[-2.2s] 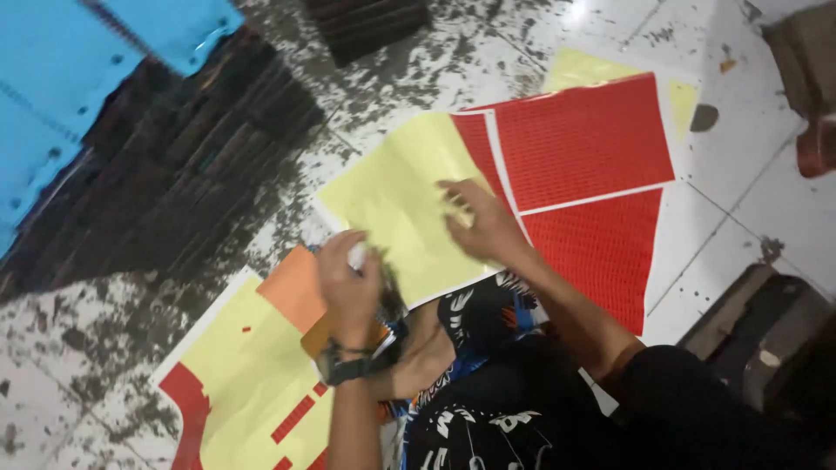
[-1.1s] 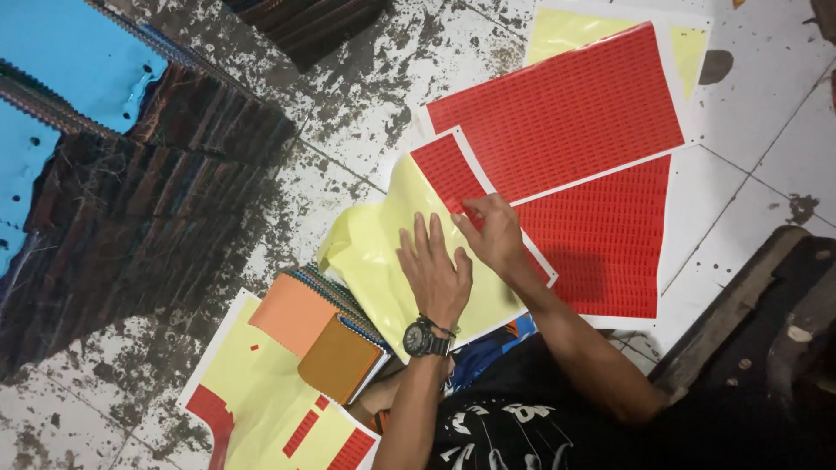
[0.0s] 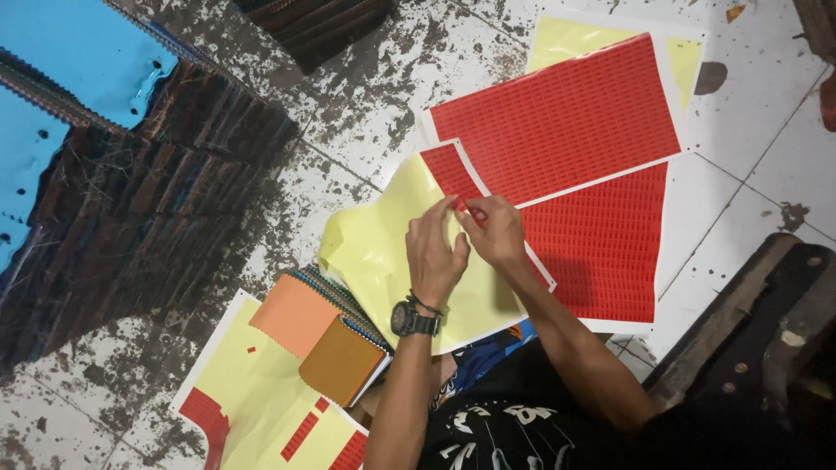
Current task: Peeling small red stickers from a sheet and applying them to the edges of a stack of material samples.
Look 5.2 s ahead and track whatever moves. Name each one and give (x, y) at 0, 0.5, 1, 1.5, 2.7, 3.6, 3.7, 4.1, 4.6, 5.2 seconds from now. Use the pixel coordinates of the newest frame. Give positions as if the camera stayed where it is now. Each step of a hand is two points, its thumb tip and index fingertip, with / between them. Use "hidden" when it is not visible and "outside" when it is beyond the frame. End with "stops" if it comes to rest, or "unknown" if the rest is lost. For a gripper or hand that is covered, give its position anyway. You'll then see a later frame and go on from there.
yellow backing sheet with a strip of red stickers: (428, 253) (429, 251) (427, 254) (427, 254) (426, 253) (425, 254) (424, 255) (425, 254) (415, 242) (428, 258)
left hand: (463, 238)/(452, 198) (453, 232)/(429, 188) (462, 236)/(421, 185) (462, 233)/(428, 180) (460, 231)/(420, 179) (441, 209)/(401, 179) (448, 214)/(406, 170) (451, 222)/(409, 168) (388, 192)/(366, 175) (451, 233)/(404, 190)
right hand: (459, 218)/(466, 203) (462, 226)/(460, 202) (456, 211)/(463, 199) (457, 209)/(465, 202) (455, 209)/(463, 194) (458, 203)/(466, 190) (450, 203)/(457, 193) (449, 202)/(456, 193) (435, 224)/(454, 189) (459, 200)/(460, 184)

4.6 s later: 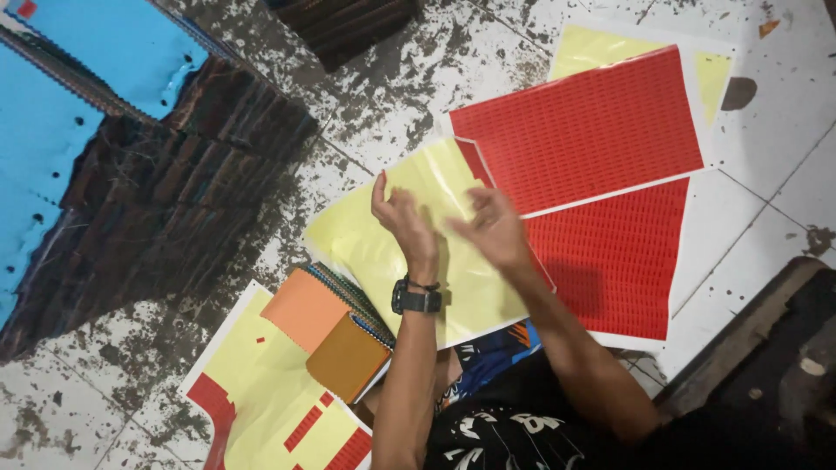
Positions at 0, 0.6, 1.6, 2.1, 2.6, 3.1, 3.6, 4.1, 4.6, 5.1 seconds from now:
yellow backing sheet with a strip of red stickers: (428, 243) (440, 260) (439, 258) (441, 262) (440, 261) (442, 260) (443, 264) (445, 263) (455, 264) (456, 266)
left hand: (405, 192)/(384, 174) (465, 236)/(420, 190) (467, 239)/(424, 194) (468, 240)/(424, 197) (469, 240)/(424, 197) (470, 241)/(425, 198) (470, 241)/(425, 198) (470, 241)/(428, 199) (465, 244)/(427, 199) (464, 249)/(425, 201)
right hand: (449, 227)/(471, 193) (474, 204)/(476, 188) (474, 202)/(484, 194) (475, 204)/(486, 193) (476, 209)/(485, 194) stops

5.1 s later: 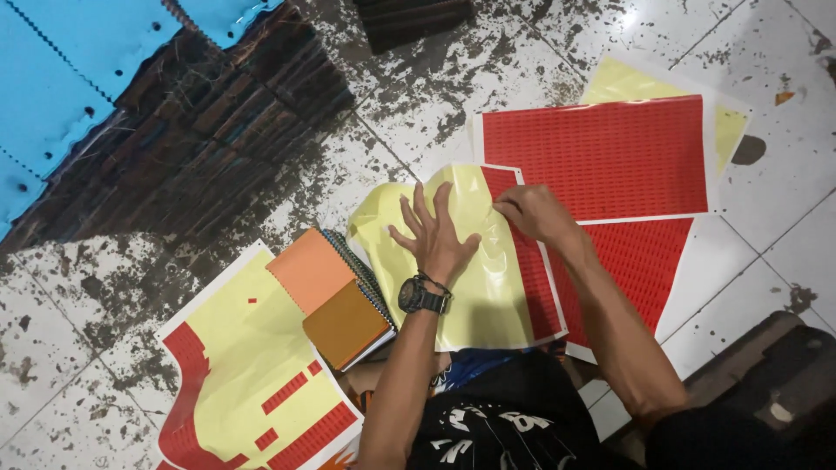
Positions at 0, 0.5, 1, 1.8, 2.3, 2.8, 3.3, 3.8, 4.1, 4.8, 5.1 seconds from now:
yellow backing sheet with a strip of red stickers: (461, 258) (460, 255) (452, 236) (453, 207) stops
small red sticker: hidden hidden hidden (283, 282) hidden hidden hidden (252, 289) (278, 280) (291, 262) (290, 254)
small red sticker: hidden hidden hidden (253, 274) hidden hidden hidden (216, 280) (229, 279) (252, 276) (258, 282)
left hand: (475, 240)/(447, 187) (477, 240)/(447, 186) (459, 206)/(421, 181) (237, 296)/(286, 275) (270, 302)/(257, 284) (295, 282)/(289, 275) (291, 286)/(287, 269) (257, 302)/(223, 281) (272, 296)/(245, 265) (271, 295)/(243, 272) (270, 301)/(244, 275)
right hand: (495, 207)/(493, 205) (499, 209)/(498, 210) (516, 194)/(516, 191) (300, 269)/(291, 261) (296, 260)/(298, 255) (294, 259)/(300, 257) (309, 251)/(296, 233) (315, 267)/(308, 258) (290, 279)/(289, 272) (302, 262)/(300, 262) (301, 255)/(299, 254)

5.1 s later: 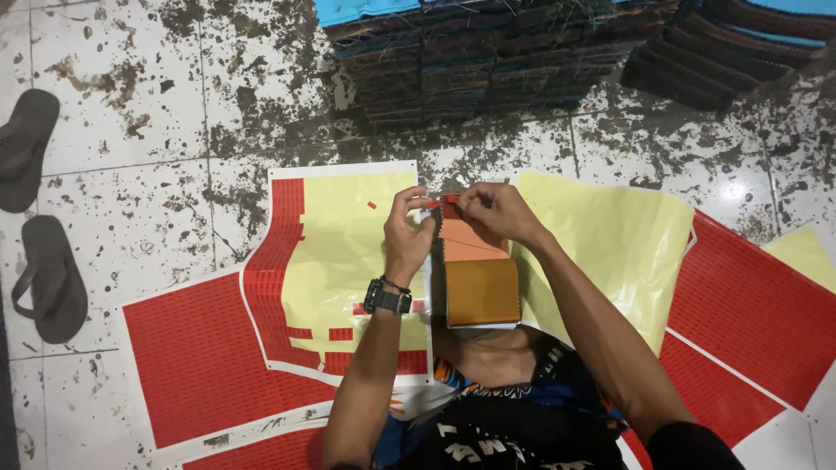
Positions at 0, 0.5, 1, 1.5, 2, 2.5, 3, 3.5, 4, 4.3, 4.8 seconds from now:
small red sticker: (452, 198) (456, 186) (458, 175) (454, 169) (459, 168) (455, 167) (456, 164) hidden hidden hidden hidden
left hand: (428, 227)/(427, 191) (435, 221)/(438, 189) (438, 218)/(441, 190) (443, 216)/(439, 204) (426, 222)/(430, 190) (447, 215)/(445, 208) (441, 222)/(448, 207) (427, 218)/(430, 209) (429, 214)/(433, 205) (433, 212)/(439, 209) (440, 219)/(441, 214)
right hand: (462, 206)/(458, 203) (459, 213)/(462, 190) (459, 210)/(459, 182) (461, 207)/(459, 179) (465, 207)/(461, 177) (460, 206)/(459, 177) (458, 206)/(459, 174) (451, 206)/(448, 187) (457, 218)/(458, 211) (455, 206)/(457, 204) (459, 206)/(455, 205)

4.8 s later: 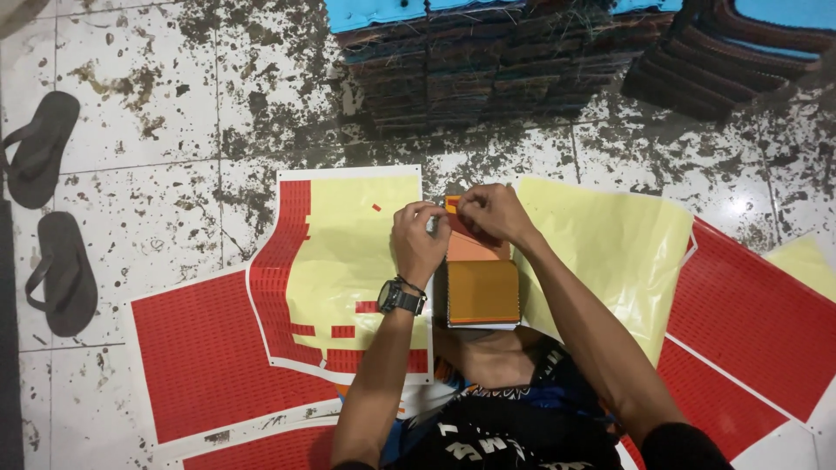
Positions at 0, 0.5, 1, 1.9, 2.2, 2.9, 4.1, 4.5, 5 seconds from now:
small red sticker: hidden hidden hidden (455, 219) (450, 210) (451, 202) hidden hidden hidden
left hand: (444, 222)/(444, 217) (440, 226)/(449, 208) (416, 213)/(411, 188) (429, 202)/(435, 183) (444, 228)/(441, 220) (444, 226)/(449, 212) (438, 209)/(436, 195) (434, 213)/(434, 200) (430, 216)/(429, 204)
right hand: (463, 210)/(458, 209) (460, 208)/(467, 210) (469, 211)/(472, 210) (464, 227)/(462, 223) (457, 211)/(459, 215) (471, 203)/(470, 192) (471, 209)/(463, 198) (463, 224)/(466, 206) (474, 222)/(475, 217)

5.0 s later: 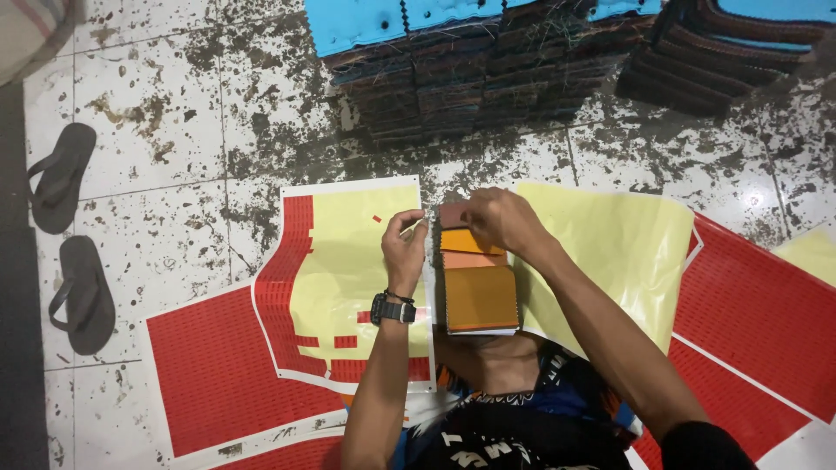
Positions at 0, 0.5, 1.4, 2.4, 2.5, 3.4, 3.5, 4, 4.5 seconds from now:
small red sticker: hidden (446, 236) (448, 208) hidden hidden hidden hidden hidden hidden
left hand: (425, 225)/(424, 213) (443, 187)/(454, 175) (440, 233)/(445, 224) (425, 195)/(440, 176) (435, 190)/(454, 171) (442, 228)/(441, 208) (446, 228)/(441, 200) (445, 226)/(450, 227) (439, 229)/(440, 224)
right hand: (470, 229)/(471, 223) (453, 240)/(448, 236) (460, 214)/(464, 217) (453, 248)/(443, 236) (451, 242)/(442, 236) (465, 209)/(463, 205) (464, 204)/(465, 200) (471, 200)/(472, 198) (455, 217)/(455, 217)

